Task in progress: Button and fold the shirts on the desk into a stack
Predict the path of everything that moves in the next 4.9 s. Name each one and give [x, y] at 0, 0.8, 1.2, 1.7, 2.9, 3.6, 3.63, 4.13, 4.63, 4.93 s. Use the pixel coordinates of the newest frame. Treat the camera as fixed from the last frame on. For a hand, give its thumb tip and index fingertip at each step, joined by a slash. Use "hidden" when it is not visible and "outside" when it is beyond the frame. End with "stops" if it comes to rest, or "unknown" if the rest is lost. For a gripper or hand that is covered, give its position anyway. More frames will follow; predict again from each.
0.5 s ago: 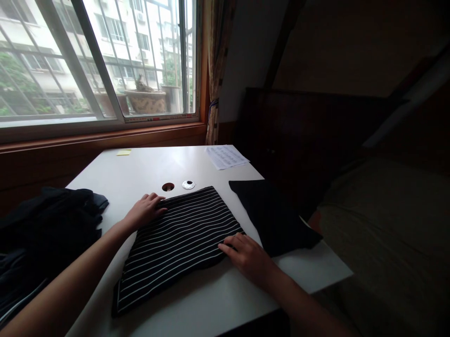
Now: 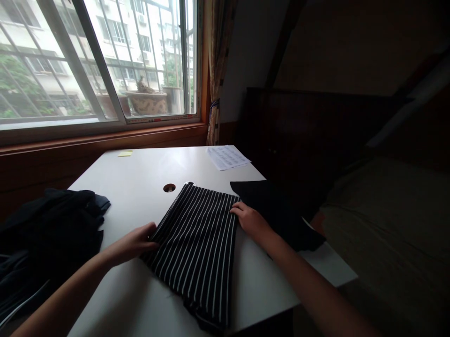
black shirt with white stripes: [198, 242] [204, 242] [205, 242] [213, 250] [272, 204] [280, 210] [279, 211] [280, 213] [274, 212] [272, 210]
left hand: [160, 245]/[158, 239] [175, 234]/[170, 216] [180, 236]/[176, 213] [182, 244]/[174, 218] [242, 203]/[233, 190] [260, 225]/[254, 210] [260, 228]/[256, 214] [259, 228]/[256, 219] [237, 185]/[227, 180] [233, 182]/[229, 176]
right hand: [239, 214]/[227, 213] [229, 225]/[232, 210] [231, 231]/[235, 213] [238, 240]/[238, 216] [291, 196]/[290, 190] [306, 212]/[305, 203] [306, 214]/[305, 205] [311, 224]/[309, 215] [279, 190]/[281, 188] [282, 185]/[283, 183]

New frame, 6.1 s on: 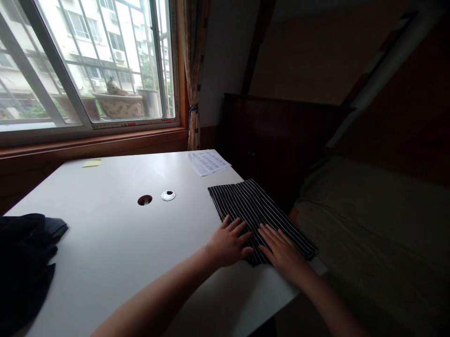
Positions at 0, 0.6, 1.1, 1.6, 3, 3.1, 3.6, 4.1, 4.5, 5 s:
left hand: [252, 252]/[256, 235] [256, 312]/[258, 268] [186, 272]/[193, 245] [178, 269]/[186, 245] stops
right hand: [261, 245]/[255, 228] [276, 237]/[277, 222] [235, 196]/[239, 188] [212, 204]/[214, 192] [226, 198]/[226, 191] [227, 194]/[227, 188] [234, 182]/[238, 179] [198, 210]/[194, 202] [229, 228]/[228, 211] [246, 269]/[244, 245]

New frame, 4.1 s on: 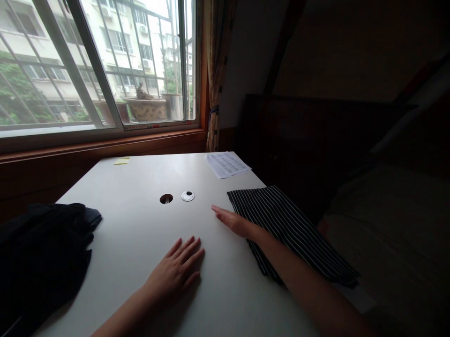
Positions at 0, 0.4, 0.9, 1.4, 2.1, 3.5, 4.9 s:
black polo shirt: [45, 251] [45, 251] [45, 251] [45, 251] [38, 270] [225, 237] [229, 237]
navy garment with white piping: [93, 217] [93, 217] [93, 217] [93, 217] [93, 217] outside outside
left hand: [197, 275]/[206, 251] [197, 275]/[206, 251] [197, 275]/[206, 252] [187, 262]/[196, 247] [36, 251]/[32, 241] [122, 263]/[128, 240] [169, 248]/[179, 229]
right hand: [219, 214]/[214, 205] [251, 237]/[249, 218] [271, 286]/[268, 258] [240, 238]/[240, 221] [240, 240]/[239, 226] [276, 225]/[274, 214] [294, 227]/[290, 220]

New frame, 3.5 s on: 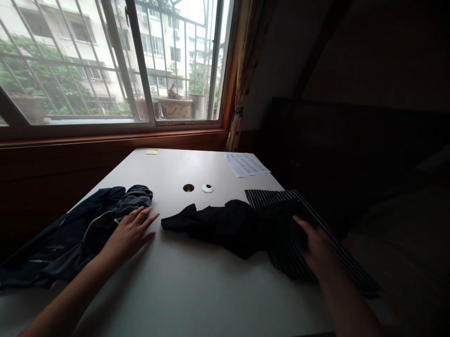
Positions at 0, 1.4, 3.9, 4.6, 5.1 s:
black polo shirt: [240, 227] [245, 227] [199, 252] [189, 272] [200, 238]
left hand: [154, 231]/[160, 214] [192, 226]/[202, 212] [146, 294]/[164, 278] [141, 230]/[137, 213] [144, 203]/[144, 188]
right hand: [294, 221]/[293, 212] [312, 225]/[309, 220] [311, 189]/[302, 189] [206, 236]/[207, 231] [229, 225]/[231, 215]

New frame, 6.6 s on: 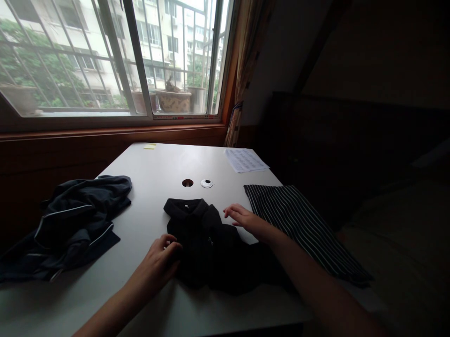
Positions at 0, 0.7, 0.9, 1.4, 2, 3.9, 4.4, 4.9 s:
black polo shirt: [214, 252] [210, 230] [209, 208] [216, 214] [214, 207] [197, 250] [196, 254] [188, 261]
left hand: [176, 264]/[183, 251] [108, 220]/[116, 211] [115, 183]/[118, 176] [190, 245]/[200, 240] [196, 247]/[203, 229] [137, 287]/[150, 261] [110, 321]/[132, 291] unknown
right hand: [227, 211]/[227, 217] [249, 178]/[250, 174] [259, 159]/[258, 156] [241, 253]/[234, 235] [263, 217]/[260, 214] [256, 271]/[250, 251] [260, 277]/[241, 267] [250, 203]/[249, 199]

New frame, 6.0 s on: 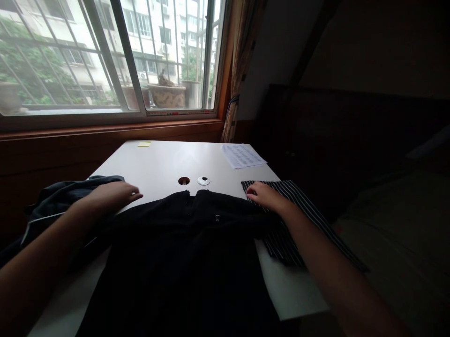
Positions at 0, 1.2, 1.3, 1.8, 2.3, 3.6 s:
black polo shirt: [184, 262] [186, 266] [185, 266] [187, 248] [186, 257] [182, 248]
left hand: [143, 198]/[138, 198] [169, 228]/[174, 223] [168, 230]/[175, 223] [169, 195]/[172, 182] [181, 209]/[185, 201] [132, 201]/[135, 191]
right hand: [247, 198]/[246, 197] [219, 222]/[214, 216] [220, 222]/[216, 221] [227, 190]/[220, 186] [222, 197]/[218, 185] [224, 187]/[224, 185]

